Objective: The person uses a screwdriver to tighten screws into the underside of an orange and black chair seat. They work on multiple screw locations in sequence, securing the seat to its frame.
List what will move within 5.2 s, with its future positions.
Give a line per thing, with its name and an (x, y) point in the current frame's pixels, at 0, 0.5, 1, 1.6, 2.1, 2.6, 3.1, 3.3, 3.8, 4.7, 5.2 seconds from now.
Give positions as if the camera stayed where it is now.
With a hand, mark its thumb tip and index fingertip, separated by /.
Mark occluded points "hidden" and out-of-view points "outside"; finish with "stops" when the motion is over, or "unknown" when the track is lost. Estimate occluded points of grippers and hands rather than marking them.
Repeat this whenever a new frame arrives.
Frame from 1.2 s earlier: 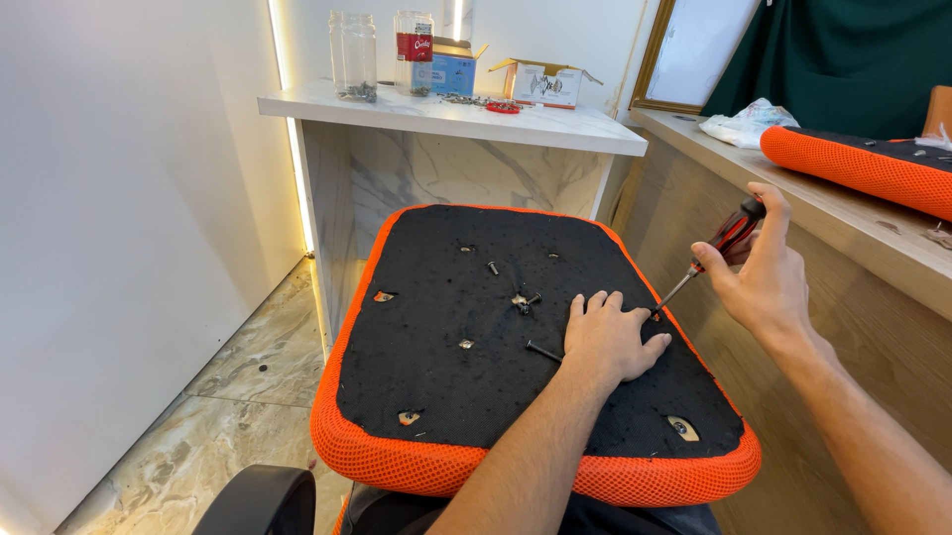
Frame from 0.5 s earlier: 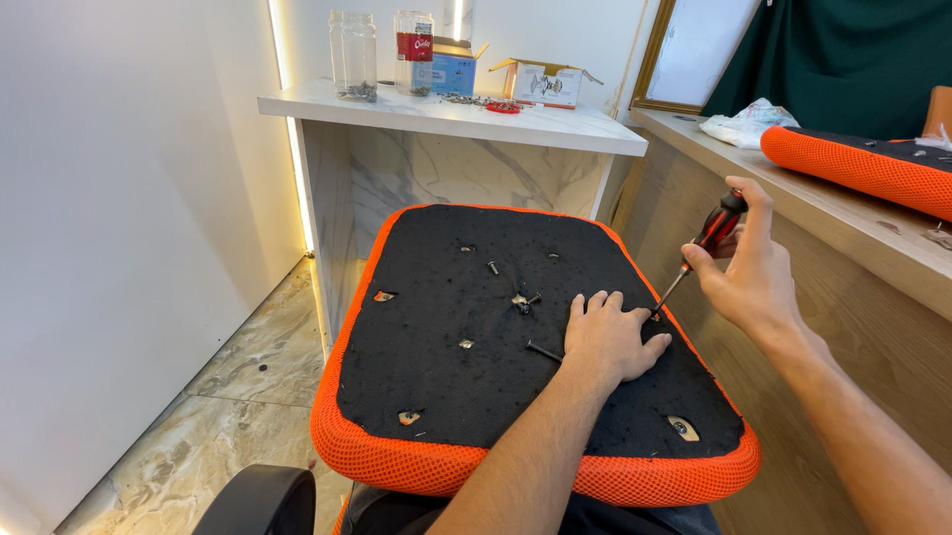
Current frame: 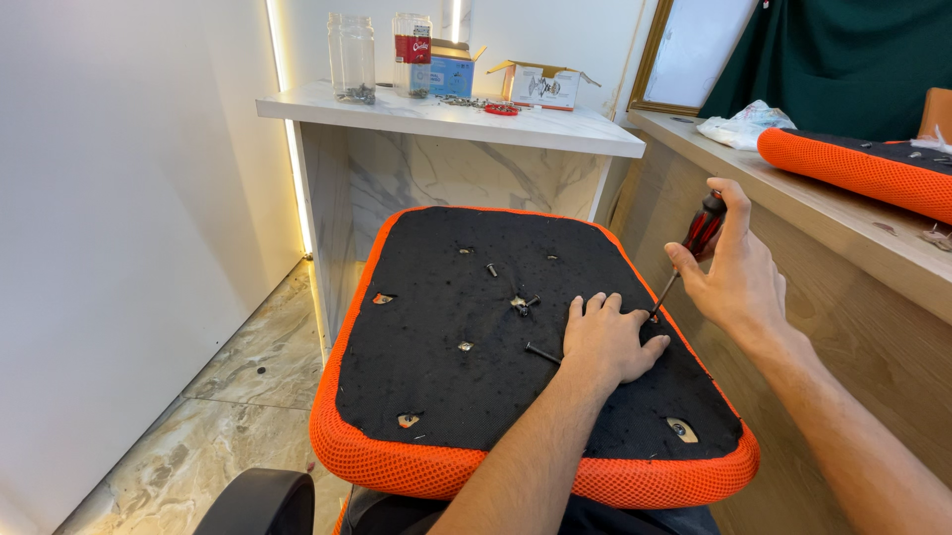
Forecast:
red and black screwdriver: (693, 248) (693, 246) (707, 250) (706, 248) (710, 246) (702, 246) (709, 249) (724, 247) (843, 347) (749, 325) (742, 321)
left hand: (666, 343)/(643, 313) (664, 343)/(643, 313) (665, 343)/(642, 313) (666, 343)/(643, 312) (666, 343)/(644, 313) (664, 344)/(624, 305) (665, 341)/(640, 309) (664, 340)/(645, 311) (725, 464)/(709, 425) (674, 430)/(677, 417) (672, 432)/(675, 419)
right hand: (675, 252)/(723, 181) (682, 251)/(723, 181) (691, 253)/(749, 186) (690, 253)/(749, 183) (693, 251)/(748, 183) (687, 251)/(739, 185) (691, 249)/(752, 191) (712, 242)/(776, 182) (868, 331)/(947, 298) (832, 268)/(750, 290) (823, 269)/(737, 302)

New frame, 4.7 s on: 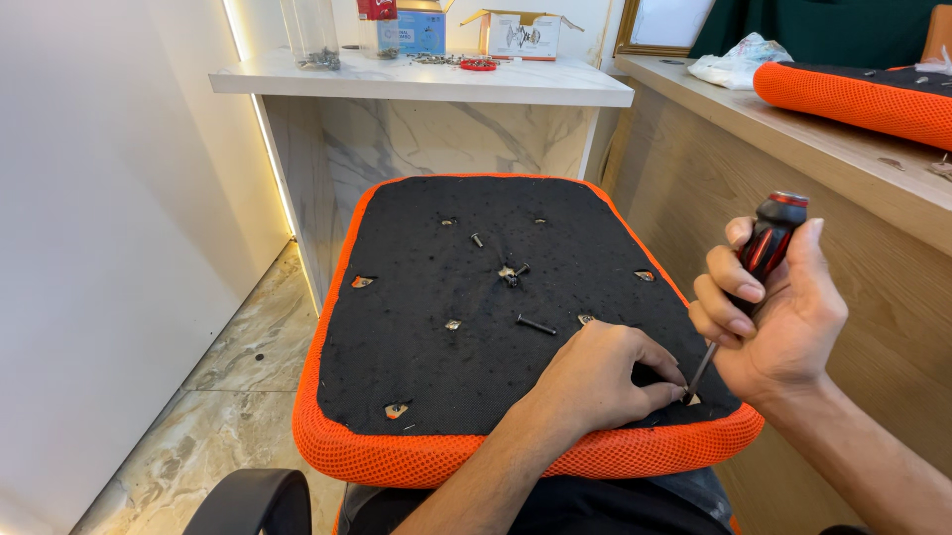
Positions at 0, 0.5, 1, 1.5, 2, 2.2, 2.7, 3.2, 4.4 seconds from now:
red and black screwdriver: (748, 282) (740, 279) (707, 285) (748, 287) (713, 283) (725, 283) stops
left hand: (673, 396)/(676, 382) (671, 398)/(674, 384) (696, 396)/(685, 386) (696, 406)/(685, 391) (693, 401)/(670, 394) (693, 403)/(682, 391) (690, 399)/(685, 378) (691, 402)/(685, 386) (664, 380)/(649, 339)
right hand: (836, 215)/(748, 244) (826, 217)/(735, 259) (753, 199)/(697, 251) (837, 189)/(764, 269) (782, 224)/(693, 252) (788, 247)/(712, 253) (801, 235)/(718, 247) (792, 233)/(717, 254) (788, 264)/(720, 242)

